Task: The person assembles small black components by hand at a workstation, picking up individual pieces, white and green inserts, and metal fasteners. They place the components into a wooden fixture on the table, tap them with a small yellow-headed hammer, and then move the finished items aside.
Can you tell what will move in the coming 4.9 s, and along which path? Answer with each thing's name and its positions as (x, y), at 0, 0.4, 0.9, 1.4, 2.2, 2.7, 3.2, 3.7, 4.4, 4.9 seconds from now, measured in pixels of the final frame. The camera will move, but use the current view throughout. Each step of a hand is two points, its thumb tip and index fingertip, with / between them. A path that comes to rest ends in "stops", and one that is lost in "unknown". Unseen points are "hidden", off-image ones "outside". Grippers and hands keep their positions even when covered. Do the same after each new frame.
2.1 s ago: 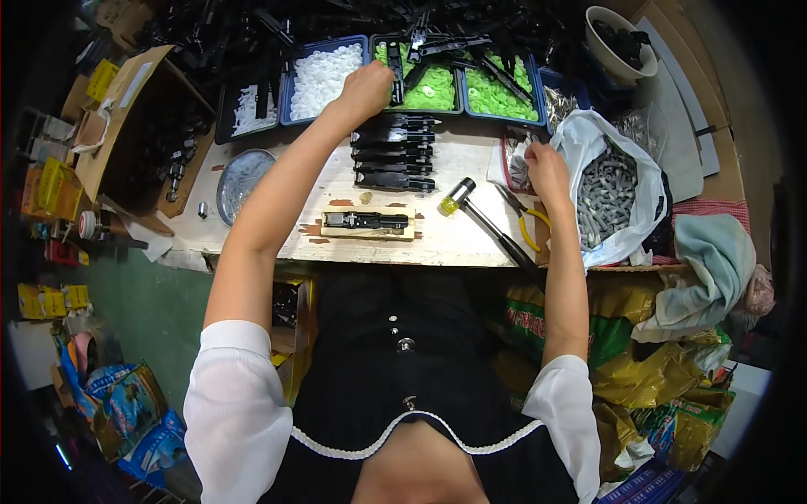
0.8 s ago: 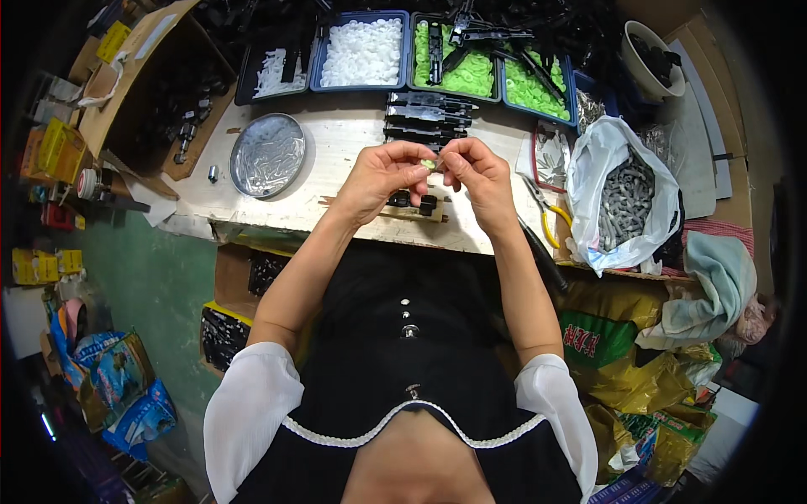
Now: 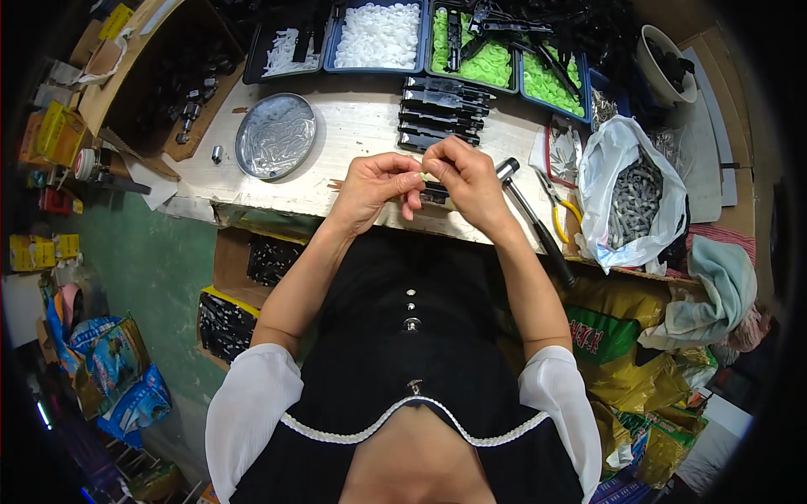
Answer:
green plastic insert: (422, 175) (411, 172) (406, 179) (403, 182) hidden hidden hidden hidden hidden hidden
green plastic insert: hidden hidden hidden hidden hidden hidden hidden (398, 171) (417, 195) (418, 196)
left hand: (413, 176)/(420, 170) (401, 169)/(406, 167) (388, 185)/(386, 168) (397, 192)/(400, 172) (526, 80)/(528, 78) (545, 79)/(541, 77) (495, 116)/(488, 125) (392, 172)/(395, 161) (412, 200)/(410, 190) (412, 204)/(410, 194)
right hand: (429, 164)/(433, 164) (423, 175)/(423, 169) (413, 186)/(414, 183) (420, 186)/(415, 180) (559, 146)/(560, 141) (560, 147)/(561, 143) (558, 136)/(556, 132) (571, 154)/(568, 145) (433, 177)/(428, 179) (435, 178)/(431, 183)

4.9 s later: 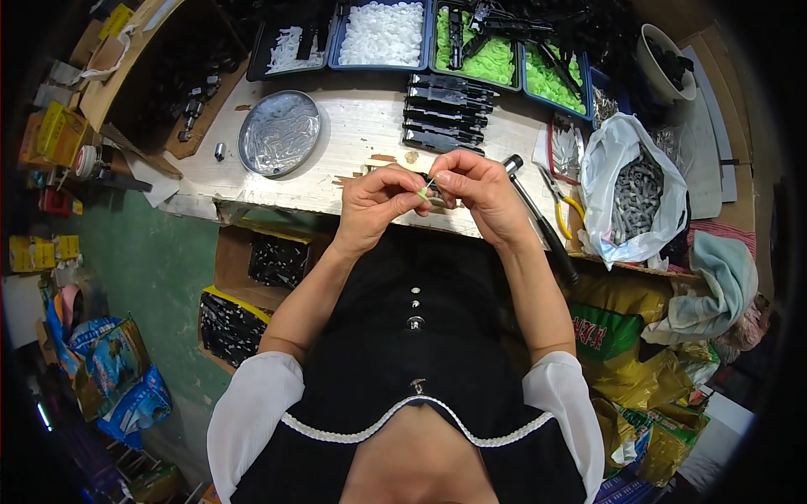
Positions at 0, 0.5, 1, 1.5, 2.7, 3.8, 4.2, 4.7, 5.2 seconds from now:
green plastic insert: (424, 192) (420, 193) (416, 190) (416, 188) (413, 179) hidden hidden hidden hidden
left hand: (417, 200)/(416, 189) (414, 199)/(413, 191) (410, 196)/(408, 186) (405, 190)/(408, 181) (398, 181)/(398, 174) (409, 189)/(410, 176) (343, 105)/(343, 95) (301, 65)/(302, 54) (278, 34)/(280, 32)
right hand: (441, 173)/(437, 178) (436, 175)/(431, 176) (433, 173)/(430, 174) (428, 177)/(421, 180) (427, 183)/(427, 177) (630, 180)/(633, 174) (612, 171)/(618, 162) (614, 179)/(615, 173) (612, 188)/(616, 177)

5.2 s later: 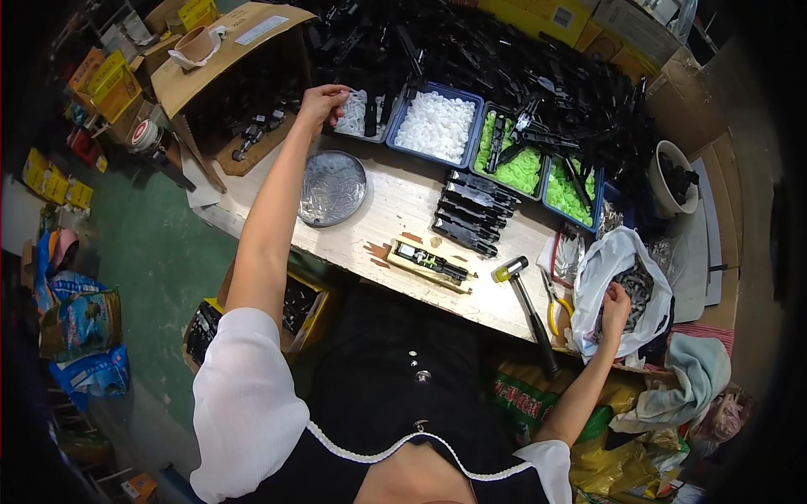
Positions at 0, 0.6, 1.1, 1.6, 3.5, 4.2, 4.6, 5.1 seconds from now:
grey plastic lever: hidden (622, 288) (615, 267) (581, 265) (433, 255) (466, 273) (458, 270) (453, 267)
small white plastic peg: (349, 92) (350, 96) (338, 160) hidden (421, 248) hidden hidden hidden
left hand: (350, 95)/(351, 93) (344, 91)/(344, 90) (339, 169)/(338, 162) (352, 164)/(350, 158) (420, 241)/(425, 240) (424, 258)/(429, 243) (428, 266)/(432, 252) (428, 266)/(432, 251)
right hand: (605, 293)/(610, 284) (621, 287)/(621, 285) (613, 272)/(618, 265) (580, 273)/(582, 260) (447, 268)/(446, 257) (477, 279)/(478, 275) (467, 274)/(468, 275) (463, 273)/(464, 271)

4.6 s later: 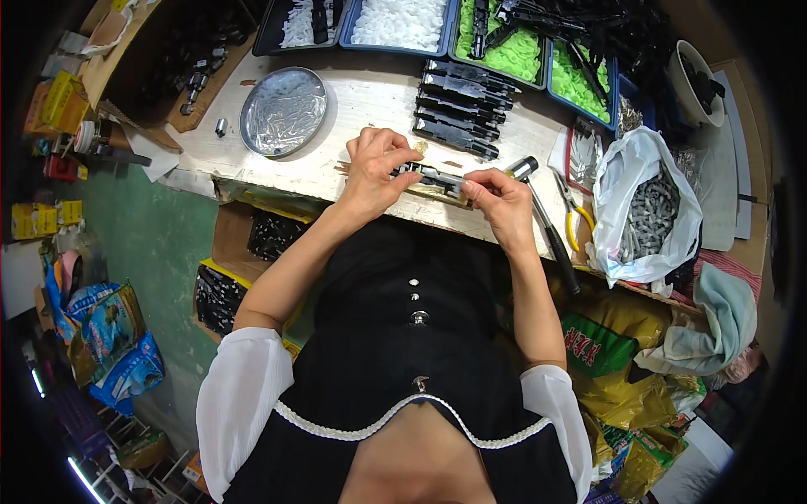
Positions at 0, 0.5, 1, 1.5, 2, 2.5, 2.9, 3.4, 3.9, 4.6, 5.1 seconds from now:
yellow-headed hammer: (542, 214) (542, 214) (542, 214) (542, 214) (542, 214) (542, 214) (542, 214) (542, 214) (542, 212) (491, 222) (490, 221)
black plastic cover: (589, 73) (589, 73) (589, 73) (589, 73) (583, 65) (542, 120) (441, 170) (422, 173) stops
left hand: (415, 179)/(417, 161) (415, 179)/(417, 159) (414, 180)/(413, 169) (417, 177)/(416, 173) (409, 183)/(409, 180) (412, 177)/(408, 162) (403, 184)/(413, 155) (388, 179)/(404, 155) (385, 176)/(416, 169) (383, 167)/(422, 171) (385, 165)/(418, 152)
right hand: (464, 183)/(465, 183) (459, 182)/(461, 179) (460, 185)/(461, 182) (461, 180)/(473, 183) (589, 76)/(589, 72) (542, 118)/(538, 113) (470, 178)/(469, 166) (528, 186)/(523, 185) (536, 205)/(541, 194) (473, 204)/(482, 200) (476, 198)/(484, 195)

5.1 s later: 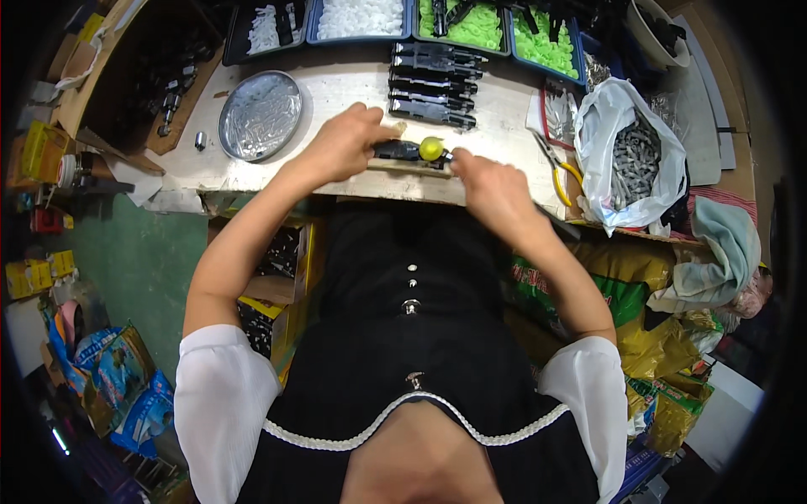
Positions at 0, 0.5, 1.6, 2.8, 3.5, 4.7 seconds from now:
yellow-headed hammer: (479, 189) (467, 141) (524, 165) (527, 186) stops
black plastic housing: (440, 15) hidden hidden (442, 20) (447, 137) (388, 151)
small metal cylinder: (200, 140) (200, 140) (200, 140) (200, 140) (201, 139) (368, 146)
left hand: (367, 151)/(397, 133) (369, 157)/(381, 124) (391, 171)/(402, 153) (204, 148)/(197, 139) (217, 139)/(211, 126) (363, 141)/(358, 140)
right hand: (462, 167)/(469, 164) (450, 136)/(445, 128) (506, 146)/(507, 136) (432, 3)/outside (463, 146)/(451, 125) (415, 172)/(411, 150)

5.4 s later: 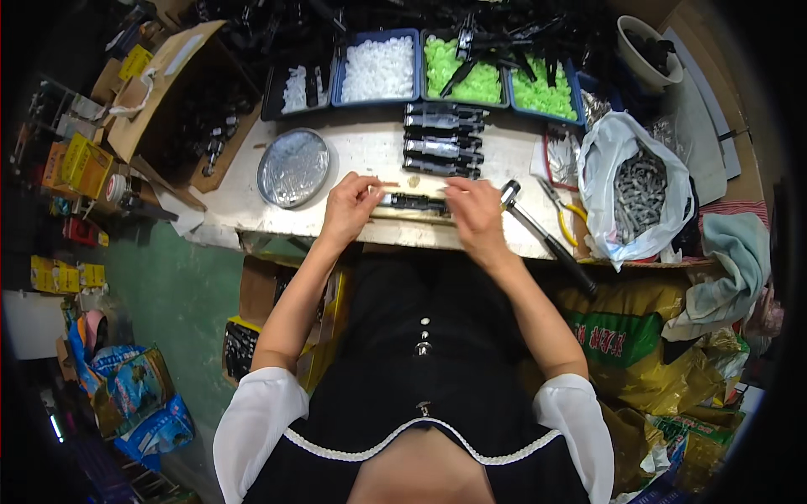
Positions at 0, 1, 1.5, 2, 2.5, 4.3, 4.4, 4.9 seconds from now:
white plastic insert: hidden hidden (381, 56) (423, 212) (434, 227) (397, 192) hidden hidden
thin metal pin: hidden hidden hidden hidden (440, 221) (399, 191) hidden hidden
left hand: (383, 193)/(382, 184) (389, 68)/(381, 65) (381, 59)/(379, 59) (423, 212)/(426, 200) (431, 230)/(434, 216) (393, 195)/(394, 187) (396, 199)/(395, 188) (431, 147)/(429, 141)
right hand: (462, 199)/(457, 187) (565, 155)/(563, 153) (570, 153)/(570, 152) (440, 202)/(441, 200) (446, 216)/(447, 218) (407, 197)/(406, 195) (410, 197)/(409, 194) (575, 181)/(573, 174)

